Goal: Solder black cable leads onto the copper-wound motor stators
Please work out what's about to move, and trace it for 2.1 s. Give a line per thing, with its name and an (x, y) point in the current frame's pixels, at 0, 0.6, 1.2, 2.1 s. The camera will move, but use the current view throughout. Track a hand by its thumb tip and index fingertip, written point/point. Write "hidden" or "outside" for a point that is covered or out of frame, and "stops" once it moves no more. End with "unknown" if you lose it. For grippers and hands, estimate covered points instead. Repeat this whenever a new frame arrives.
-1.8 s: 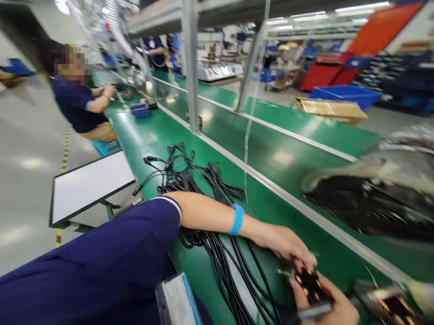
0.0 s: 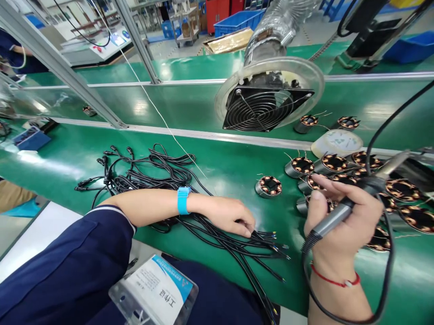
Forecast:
grey soldering iron: hidden (340, 212) (313, 214) (298, 211)
black cable lead: (251, 235) (258, 214) (256, 208) (237, 214)
left hand: (250, 235)/(248, 235) (258, 221)/(254, 219) (262, 209)/(261, 215) (268, 204)/(259, 205)

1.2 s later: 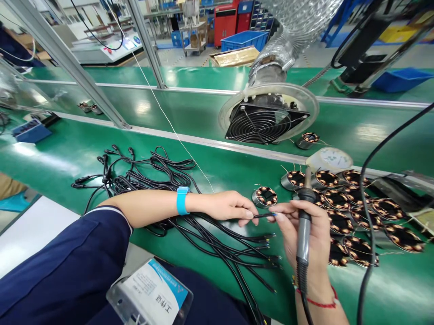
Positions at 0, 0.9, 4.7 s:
grey soldering iron: (304, 226) (291, 222) (292, 215)
black cable lead: (252, 217) (233, 221) (224, 204)
left hand: (257, 218)/(256, 224) (263, 213)/(255, 214) (253, 185)/(251, 186)
right hand: (277, 212)/(293, 203) (260, 211)/(278, 207) (271, 205)/(279, 193)

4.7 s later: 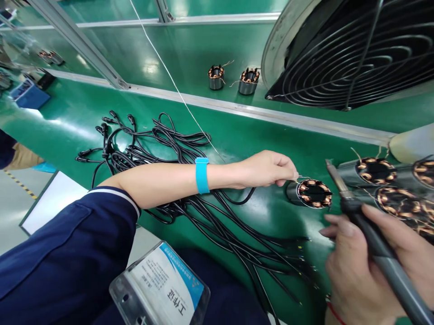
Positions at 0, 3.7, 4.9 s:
grey soldering iron: (376, 244) hidden (342, 234)
black cable lead: (247, 198) (245, 203) (242, 208)
left hand: (296, 177)/(294, 180) (289, 181)/(285, 189) (296, 192)/(303, 200)

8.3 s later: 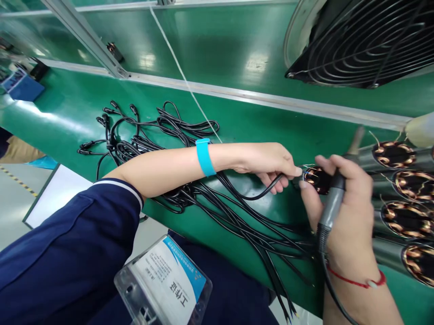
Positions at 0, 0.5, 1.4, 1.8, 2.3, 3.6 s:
grey soldering iron: (335, 194) (341, 201) (349, 200) (364, 199) (382, 231) (344, 210)
copper-wound motor stator: (315, 181) (318, 190) (317, 191) (304, 172) (278, 124) (278, 124)
copper-wound motor stator: hidden hidden hidden hidden (386, 216) (316, 195)
black cable lead: (261, 194) (273, 199) (259, 186) (257, 179) (274, 155) (274, 155)
left hand: (310, 182)/(295, 178) (322, 182)/(299, 186) (306, 172)/(305, 182) (298, 142)/(298, 152) (241, 146)/(238, 149) (294, 170)/(291, 176)
right hand: (302, 184)/(330, 155) (309, 189)/(325, 164) (314, 185)/(338, 162) (333, 182)/(353, 157) (375, 212)/(385, 201) (303, 200)/(326, 176)

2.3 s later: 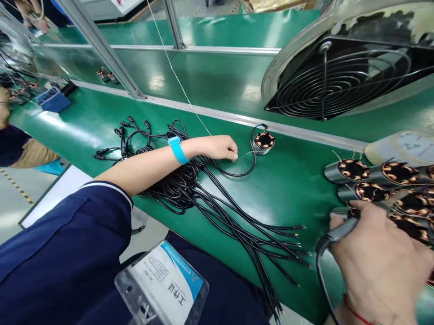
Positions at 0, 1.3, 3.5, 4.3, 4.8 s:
grey soldering iron: (344, 227) (314, 209) (405, 233) (414, 234) (364, 228)
copper-wound motor stator: (344, 215) (293, 198) (304, 191) stops
black cable lead: hidden hidden (298, 205) (305, 203) (279, 216)
left hand: (235, 158)/(232, 160) (276, 178)/(273, 182) (285, 209)/(279, 206) (287, 200)/(284, 205) (311, 197)/(296, 215)
right hand: (337, 211)/(346, 205) (283, 201)/(301, 183) (351, 207)/(389, 195) (347, 209)/(409, 200) (314, 207)/(351, 192)

